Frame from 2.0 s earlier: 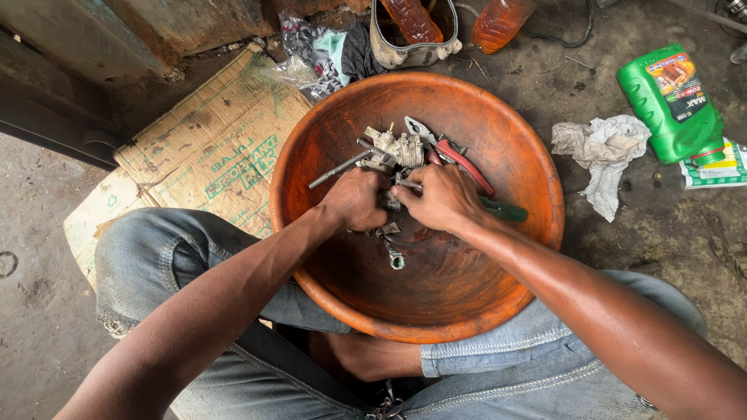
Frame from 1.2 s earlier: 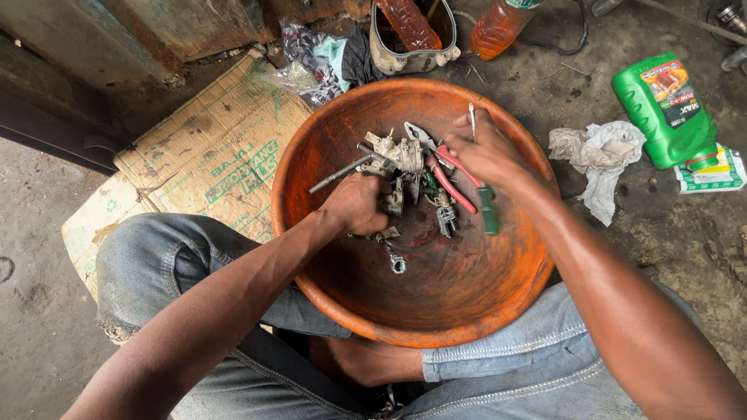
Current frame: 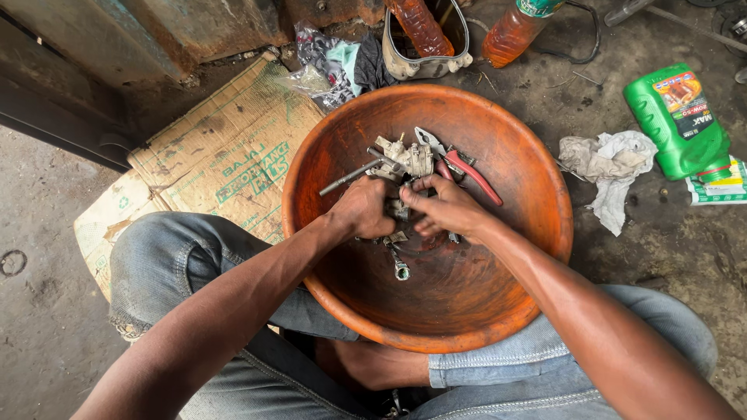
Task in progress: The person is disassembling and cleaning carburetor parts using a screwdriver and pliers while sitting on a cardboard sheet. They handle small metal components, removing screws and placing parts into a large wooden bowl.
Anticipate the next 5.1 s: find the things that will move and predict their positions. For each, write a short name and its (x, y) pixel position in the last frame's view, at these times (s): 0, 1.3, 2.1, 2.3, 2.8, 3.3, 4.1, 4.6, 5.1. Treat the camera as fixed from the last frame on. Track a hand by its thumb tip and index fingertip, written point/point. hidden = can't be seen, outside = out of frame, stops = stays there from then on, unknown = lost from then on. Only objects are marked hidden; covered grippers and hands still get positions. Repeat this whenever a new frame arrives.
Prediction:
red-handled pliers: (454, 161) (454, 161) (454, 161) (454, 161) (454, 161) (454, 161) (450, 162) (527, 115) (556, 161)
small metal carburetor cap: hidden hidden hidden hidden (491, 153) (446, 183) (434, 220) stops
left hand: (385, 221)/(387, 212) (390, 221)/(391, 199) (396, 223)/(393, 199) (394, 226)/(389, 204) (388, 219)/(390, 194) (391, 223)/(400, 204) (387, 232)/(401, 213) (382, 232)/(392, 216) (382, 235)/(395, 218)
right hand: (407, 189)/(416, 189) (406, 197)/(402, 208) (405, 194)/(415, 202) (407, 194)/(413, 209) (471, 161)/(471, 171) (449, 166)/(433, 176) (458, 194)/(473, 161) (512, 145)/(536, 121) (552, 121)/(562, 110)

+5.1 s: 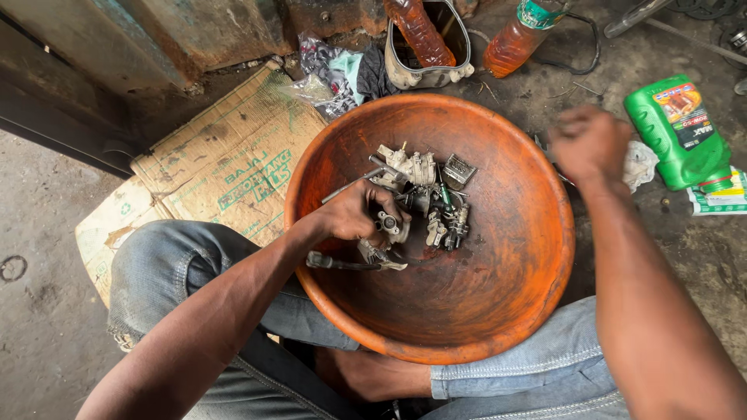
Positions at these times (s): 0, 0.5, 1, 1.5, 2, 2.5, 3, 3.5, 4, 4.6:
carburetor body with black cable: (385, 236) (396, 231) (385, 231) (386, 235) (386, 233) (386, 231) (386, 243) (386, 240) (385, 240) (375, 219)
small green-handled screwdriver: (446, 198) (447, 184) (449, 168) (429, 169) (427, 170) (424, 169) (409, 186) (411, 182) (409, 185) (464, 197)
left hand: (382, 244)/(395, 227) (400, 247)/(413, 219) (397, 227)/(409, 212) (395, 211)/(407, 201) (393, 208)/(405, 195) (392, 203)/(401, 193) (398, 228)/(409, 215) (399, 224)/(409, 214) (399, 225)/(407, 215) (381, 189)/(384, 184)
right hand: (552, 130)/(561, 120) (437, 193)/(447, 189) (451, 165)/(449, 168) (430, 162)/(426, 161) (430, 156)/(424, 162) (423, 161)/(422, 162) (402, 178)/(399, 178) (404, 172)/(401, 172) (403, 173)/(400, 177) (480, 171)/(481, 161)

